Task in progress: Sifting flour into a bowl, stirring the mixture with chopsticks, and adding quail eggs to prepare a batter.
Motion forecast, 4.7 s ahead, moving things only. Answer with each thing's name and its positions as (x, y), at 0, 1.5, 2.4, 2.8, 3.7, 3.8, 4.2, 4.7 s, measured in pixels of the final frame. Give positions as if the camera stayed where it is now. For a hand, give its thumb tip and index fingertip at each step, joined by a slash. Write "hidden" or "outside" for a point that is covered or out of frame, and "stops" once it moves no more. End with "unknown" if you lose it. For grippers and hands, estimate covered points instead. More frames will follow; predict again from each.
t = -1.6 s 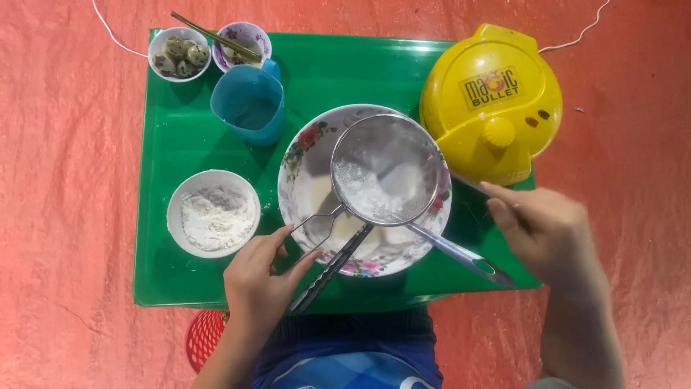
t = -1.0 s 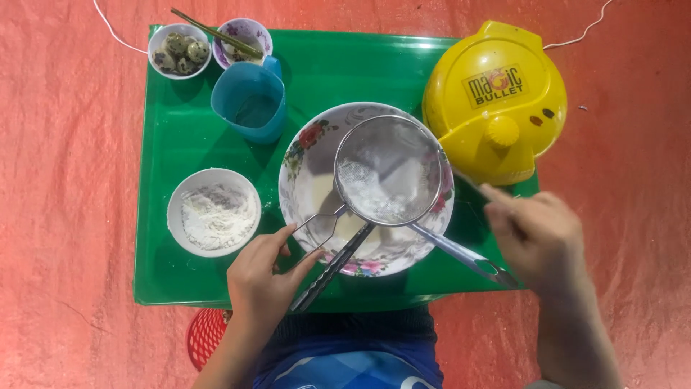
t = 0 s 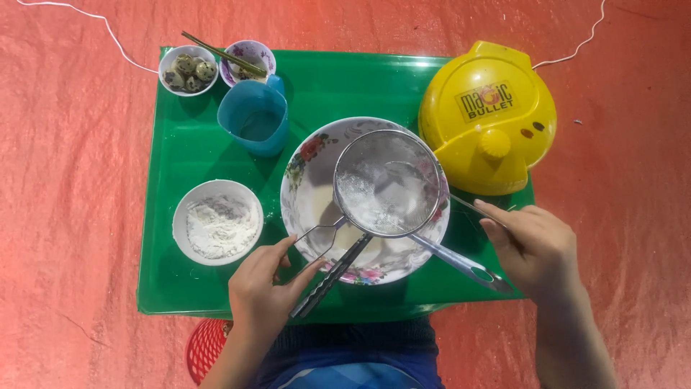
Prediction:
metal mesh sieve: (387, 184) (384, 185) (391, 182) (373, 174) (227, 221) (223, 220) (213, 224) (210, 224)
metal spoon: (443, 193) (432, 219) (449, 182) (419, 193) (193, 268) stops
left hand: (322, 264)/(296, 238) (323, 264)/(297, 238) (323, 261)/(297, 238) (299, 258)/(275, 234) (195, 309)/(170, 297) (191, 309)/(164, 295) (187, 309)/(151, 283) (204, 310)/(115, 268)
right hand: (485, 222)/(478, 206) (472, 247)/(457, 226) (497, 226)/(492, 209) (477, 248)/(494, 247) (582, 275)/(576, 263) (573, 277)/(571, 261) (476, 303)/(503, 247) (456, 256)/(446, 240)

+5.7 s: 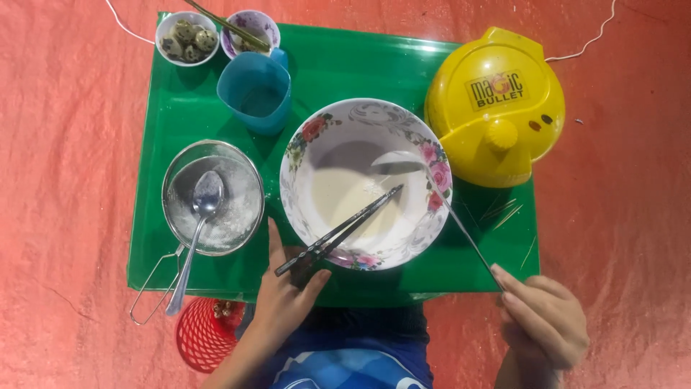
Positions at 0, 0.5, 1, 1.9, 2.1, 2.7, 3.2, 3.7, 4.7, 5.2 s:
long metal ladle: (456, 219) (461, 223) (454, 225) (438, 212) (427, 228) (389, 225) (377, 204) (452, 233) (408, 198) (436, 221)
pair of dark chopsticks: (341, 231) (340, 232) (306, 283) (300, 248) (316, 253) (330, 249) (339, 235) (301, 226) (327, 262) (313, 256)
left hand: (326, 269)/(264, 223) (310, 264)/(290, 219) (285, 331)/(297, 298) (308, 233)/(281, 263) (321, 239)/(302, 260) (345, 228)/(325, 253) (354, 212)/(336, 238) (307, 217)/(286, 247) (339, 269)/(346, 257) (321, 266)/(331, 251)
right hand: (506, 310)/(506, 299) (518, 318)/(518, 308) (491, 269)/(484, 263) (472, 231)/(461, 224) (463, 247)/(452, 241) (421, 269)/(403, 249) (395, 255)/(381, 242) (474, 270)/(463, 255) (436, 232)/(425, 218) (485, 236)/(471, 227)

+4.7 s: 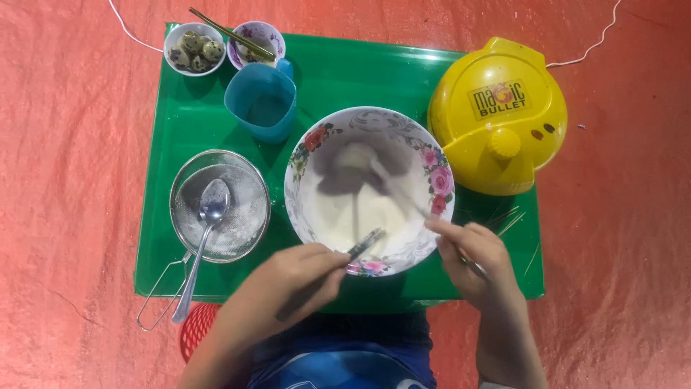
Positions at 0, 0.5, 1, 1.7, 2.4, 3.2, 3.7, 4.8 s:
long metal ladle: (411, 205) (439, 229) (442, 232) (441, 197) (409, 216) (412, 214) (435, 239) (445, 224)
pair of dark chopsticks: (333, 270) (319, 268) (311, 267) (300, 258) (313, 280) (322, 286) (291, 267) (320, 271)
left hand: (343, 277)/(350, 265) (326, 274)/(336, 258) (319, 271)/(330, 256) (306, 265)/(317, 248) (309, 281)/(332, 282) (330, 294)/(340, 277) (304, 269)/(309, 241) (328, 277)/(335, 253)
right hand: (440, 240)/(428, 226) (488, 243)/(475, 235) (490, 238)/(474, 232) (463, 226)/(459, 211) (448, 257)/(434, 238) (425, 264)/(424, 250) (492, 231)/(463, 229) (495, 273)/(478, 250)

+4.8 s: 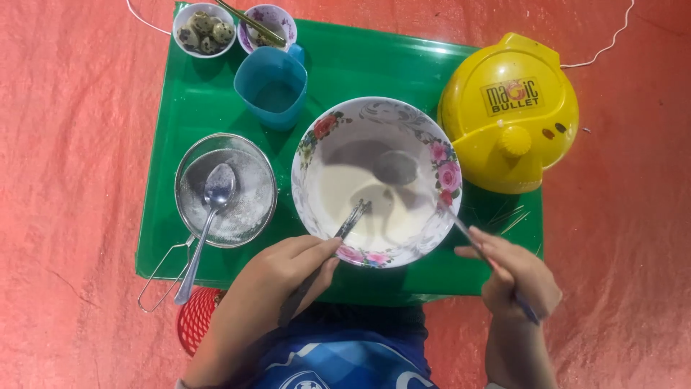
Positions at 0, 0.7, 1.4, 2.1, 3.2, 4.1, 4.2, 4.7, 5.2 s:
long metal ladle: (453, 218) (411, 187) (450, 210) (448, 208) (443, 206) (440, 205) (438, 209) (442, 211) (442, 216)
pair of dark chopsticks: (325, 259) (334, 273) (349, 259) (357, 230) stops
speckled quail egg: hidden hidden hidden hidden hidden (223, 12) (250, 28) (356, 140) (354, 155)
left hand: (334, 265)/(342, 241) (344, 283)/(349, 267) (351, 285)/(361, 252) (268, 372)/(259, 270) (191, 35)/(195, 23) (230, 30)/(217, 14) (255, 45)/(241, 24) (347, 160)/(361, 131) (343, 159)/(355, 146)
right hand: (502, 268)/(485, 245) (442, 222)/(421, 214) (489, 245)/(475, 233) (487, 244)/(479, 230) (484, 240)/(477, 227) (476, 239)/(467, 229) (472, 245)/(463, 234) (481, 267)/(474, 249) (472, 265)/(466, 250)

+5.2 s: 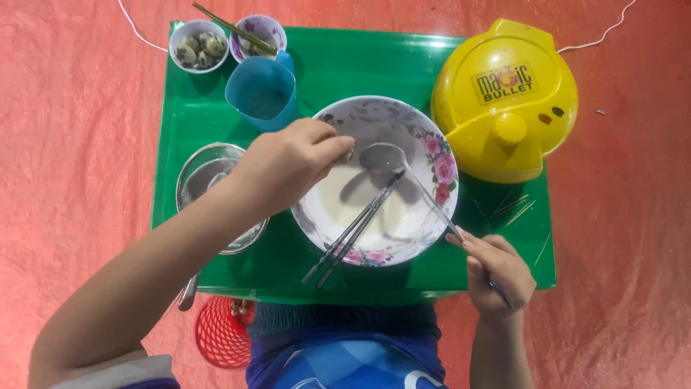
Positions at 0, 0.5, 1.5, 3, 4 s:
left hand: (334, 159)/(345, 145) (331, 155)/(349, 156) (335, 153)/(352, 156) (334, 164)/(355, 165) (340, 150)/(353, 157)
right hand: (471, 256)/(465, 241) (464, 252)/(458, 241) (461, 250)/(457, 241) stops

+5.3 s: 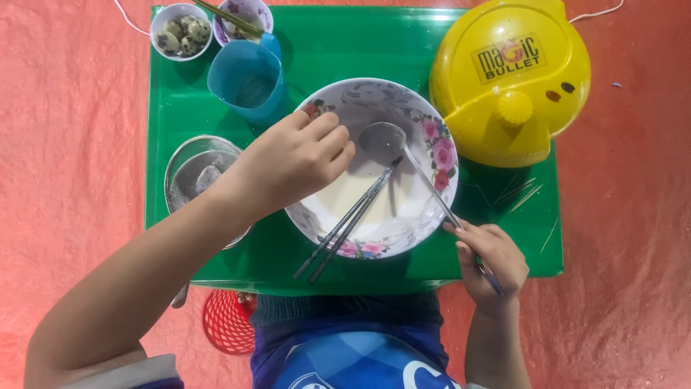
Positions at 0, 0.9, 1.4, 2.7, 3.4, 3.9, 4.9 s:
speckled quail egg: hidden (336, 147) (347, 155) (338, 137) (219, 54) (178, 35) hidden
left hand: (335, 139)/(345, 143) (329, 150)/(330, 142) (343, 167)/(348, 148) (342, 154)/(335, 131) (225, 68)/(210, 41) (182, 44)/(170, 25) unknown
right hand: (460, 242)/(454, 235) (438, 259)/(448, 234) (435, 259)/(449, 232) (440, 249)/(443, 230) (441, 248)/(441, 230) (441, 247)/(444, 230) (459, 231)/(463, 217)

